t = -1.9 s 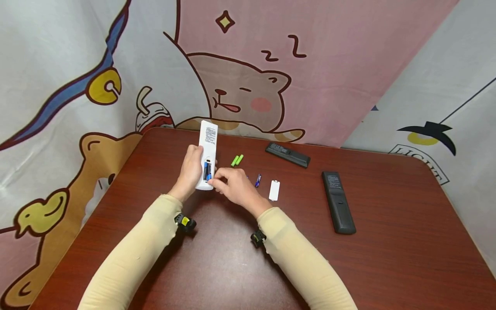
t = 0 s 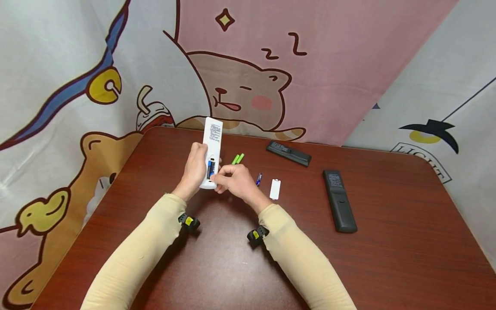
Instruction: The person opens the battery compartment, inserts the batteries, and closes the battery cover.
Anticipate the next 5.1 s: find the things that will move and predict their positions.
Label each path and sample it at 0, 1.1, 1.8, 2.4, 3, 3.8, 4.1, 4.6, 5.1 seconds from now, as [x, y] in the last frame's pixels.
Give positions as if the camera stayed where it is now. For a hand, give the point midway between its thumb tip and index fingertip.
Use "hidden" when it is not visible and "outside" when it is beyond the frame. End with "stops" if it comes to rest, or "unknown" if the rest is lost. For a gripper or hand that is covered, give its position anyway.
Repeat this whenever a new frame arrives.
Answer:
right hand: [219, 181] [222, 182] [231, 181] [241, 178] [251, 176] [266, 175] [271, 175] [276, 176] unknown

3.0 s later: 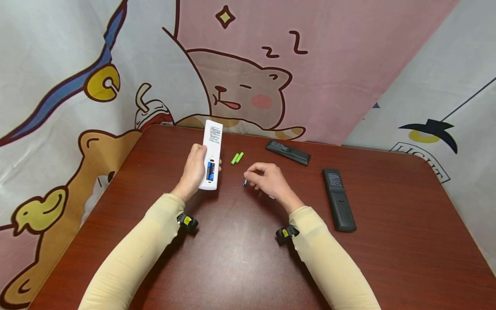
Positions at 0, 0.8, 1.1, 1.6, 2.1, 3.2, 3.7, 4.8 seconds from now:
white battery cover: [275, 188] [275, 188] [275, 188] [275, 188] [275, 188] [272, 191] [269, 187] [257, 178]
right hand: [251, 176] [266, 174] [271, 174] [276, 175] unknown

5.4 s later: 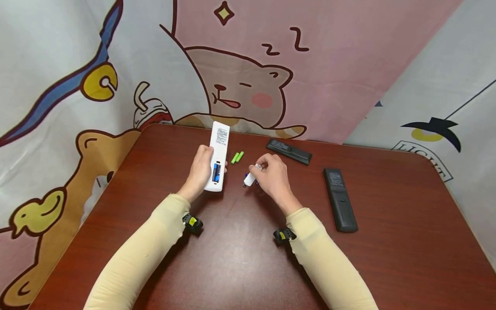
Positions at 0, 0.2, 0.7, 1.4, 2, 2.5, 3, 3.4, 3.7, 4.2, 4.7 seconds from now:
white battery cover: [251, 177] [250, 176] [245, 177] [235, 177] [227, 177] [226, 179] [224, 178] stops
right hand: [260, 167] [258, 167] [254, 167] [243, 167] [238, 168] [234, 168] stops

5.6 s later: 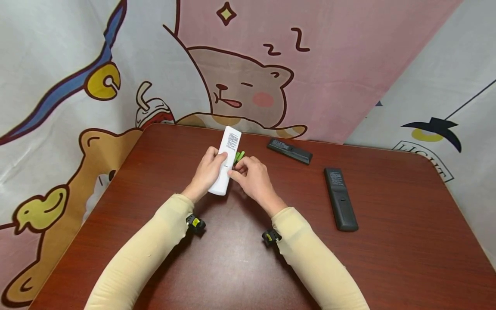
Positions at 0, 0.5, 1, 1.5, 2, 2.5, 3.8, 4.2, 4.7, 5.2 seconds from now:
white remote control: [226, 160] [222, 162] [216, 164] [205, 166] [197, 167] [192, 166] [184, 167] [177, 157] stops
white battery cover: [222, 177] [217, 178] [206, 178] [195, 179] [189, 179] [184, 179] [180, 180] stops
left hand: [229, 156] [223, 156] [214, 156] [205, 158] [198, 159] [191, 160] [186, 163] [186, 159] [195, 158] [201, 159]
right hand: [237, 172] [244, 171] [253, 170] [262, 172] [267, 172] [272, 172] [290, 170] [296, 165] [299, 161] [304, 158]

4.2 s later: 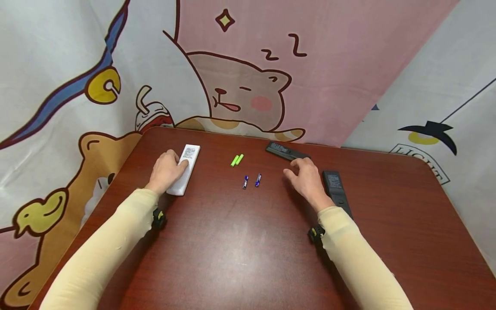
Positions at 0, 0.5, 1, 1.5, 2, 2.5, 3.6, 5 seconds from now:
black remote control: [288, 153] [288, 153] [288, 153] [287, 154] [287, 154] [287, 154] [288, 154] [269, 158]
black battery cover: [299, 156] hidden hidden hidden hidden hidden [293, 161] [272, 172]
left hand: [185, 162] [194, 161] [200, 162] [206, 163] [210, 163] [212, 162] [224, 164] [256, 167]
right hand: [294, 168] [298, 164] [302, 161] [304, 158] [304, 157] [304, 157] [300, 161] [278, 162]

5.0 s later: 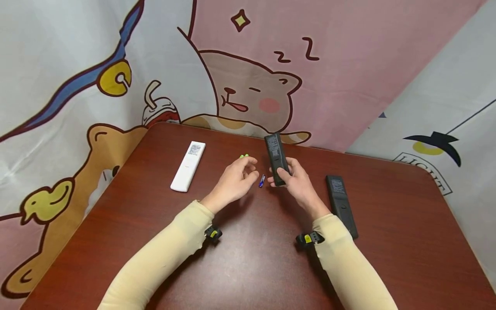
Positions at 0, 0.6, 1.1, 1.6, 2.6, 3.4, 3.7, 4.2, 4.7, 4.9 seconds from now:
black battery cover: [279, 173] [274, 175] [273, 175] [274, 176] [272, 180] [270, 180] [270, 180] [268, 181] [264, 179] [261, 177]
left hand: [262, 167] [271, 167] [274, 165] [276, 167] [276, 170] [273, 170] [272, 170] [269, 169] [265, 167] [262, 166]

